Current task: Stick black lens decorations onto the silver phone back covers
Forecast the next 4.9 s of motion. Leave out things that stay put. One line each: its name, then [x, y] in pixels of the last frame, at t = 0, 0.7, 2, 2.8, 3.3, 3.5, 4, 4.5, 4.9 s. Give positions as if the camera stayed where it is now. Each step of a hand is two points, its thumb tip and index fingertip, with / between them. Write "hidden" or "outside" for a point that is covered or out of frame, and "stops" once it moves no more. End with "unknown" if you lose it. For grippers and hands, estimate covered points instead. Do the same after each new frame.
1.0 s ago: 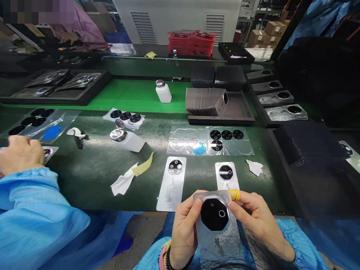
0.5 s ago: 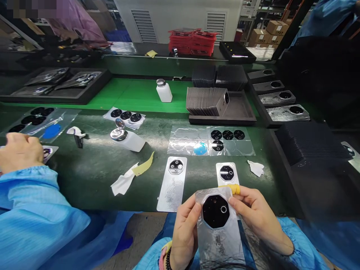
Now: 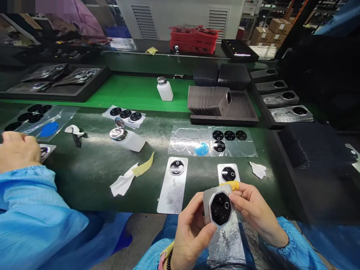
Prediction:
silver phone back cover: [224, 227] [210, 203] stops
silver phone back cover: [173, 184] [174, 194] [180, 182] [181, 180] [181, 181] [180, 187] [177, 217] [188, 220] [198, 218]
black round lens decoration: [219, 146] [219, 146] [220, 145] [219, 146] [218, 145] [218, 146] [218, 146] [220, 149] [210, 199]
left hand: [214, 223]/[216, 194] [174, 215]/[181, 205] [180, 184]/[175, 162] [180, 186]/[178, 163] [179, 187]/[178, 163] [177, 193]/[176, 171] [151, 217]/[144, 211] [184, 216]/[185, 192] [197, 208]/[201, 208]
right hand: [227, 193]/[218, 196] [221, 156]/[217, 151] [216, 149]/[218, 141] [216, 149]/[216, 145] [217, 149]/[213, 144] [218, 149]/[213, 144] [217, 149]/[216, 145] [217, 152]/[218, 146] [216, 198]/[204, 193]

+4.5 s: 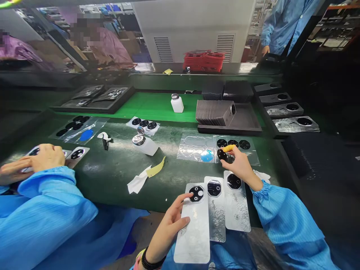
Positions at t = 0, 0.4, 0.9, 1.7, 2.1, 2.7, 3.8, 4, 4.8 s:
silver phone back cover: [193, 223] [202, 220] [204, 222] [211, 228] [212, 232] [215, 232] stops
black round lens decoration: [223, 155] [211, 192] [211, 198] [218, 191] [219, 192] [221, 194] [213, 205] stops
left hand: [189, 216]/[191, 195] [201, 208]/[204, 210] [206, 204]/[205, 210] [206, 215]/[199, 182] [208, 221]/[200, 186] [213, 222]/[202, 186] stops
right hand: [221, 159]/[222, 153] [218, 198]/[207, 191] [222, 203]/[214, 192] [218, 182]/[231, 180] [218, 181]/[232, 182] [222, 182]/[231, 185] [210, 195]/[230, 201] [211, 194]/[230, 202] [217, 192]/[236, 209]

